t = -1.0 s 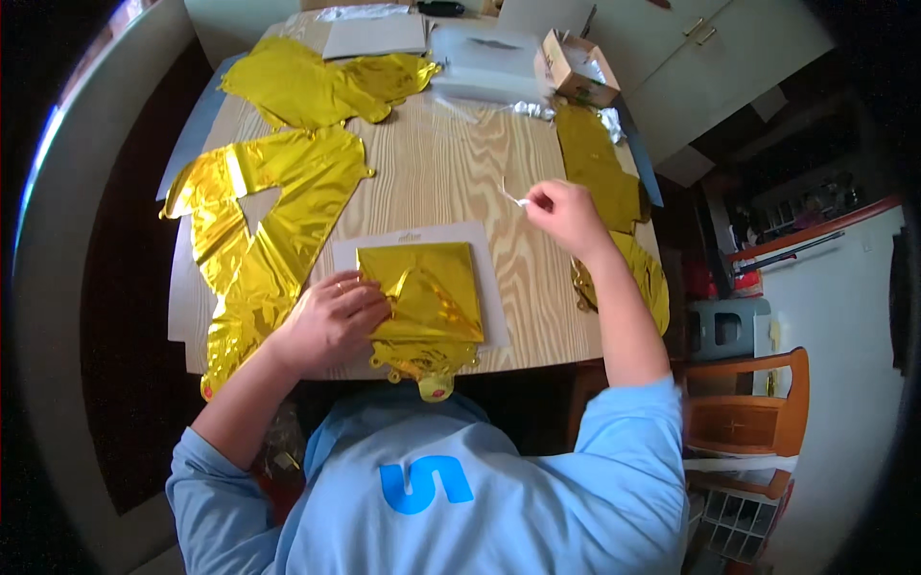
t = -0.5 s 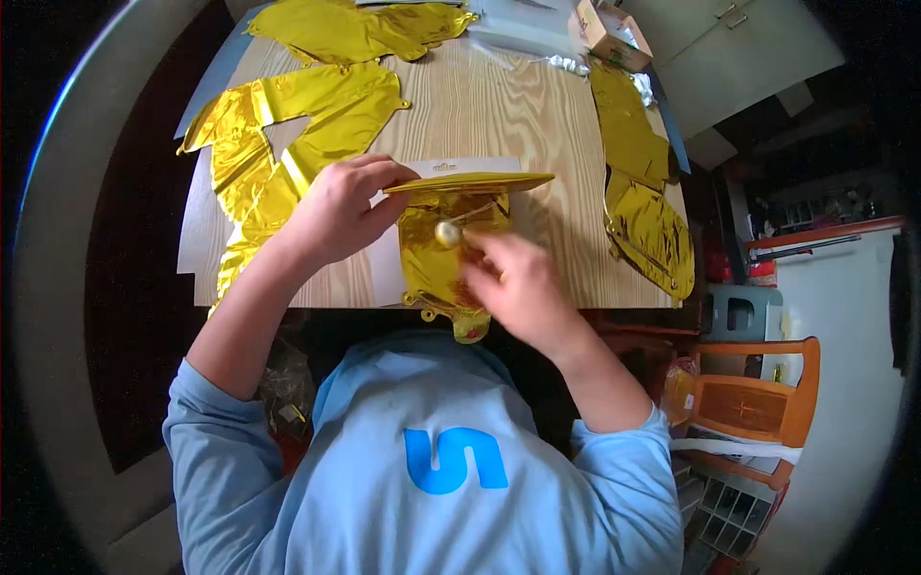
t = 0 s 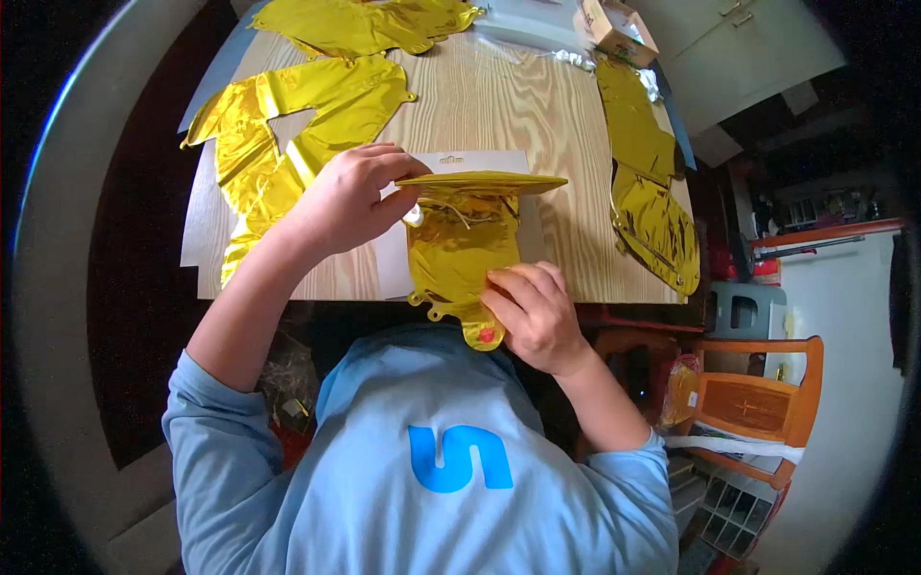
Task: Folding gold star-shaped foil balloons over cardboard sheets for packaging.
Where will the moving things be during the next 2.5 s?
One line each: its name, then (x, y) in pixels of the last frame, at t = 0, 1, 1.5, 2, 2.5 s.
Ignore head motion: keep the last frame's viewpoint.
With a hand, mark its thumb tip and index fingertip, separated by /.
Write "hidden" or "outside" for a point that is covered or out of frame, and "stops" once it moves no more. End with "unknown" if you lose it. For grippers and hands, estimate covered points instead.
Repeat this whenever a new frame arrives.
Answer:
folded gold foil balloon: (465, 233) (474, 214) (480, 191) stops
left hand: (413, 186)/(422, 175) (417, 243)/(434, 222) (427, 192)/(428, 179) (430, 191)/(431, 177) (427, 181)/(430, 171)
right hand: (500, 306)/(491, 290) (526, 279)/(519, 258) (424, 251)/(429, 207) (405, 253)/(428, 199) (427, 249)/(435, 220)

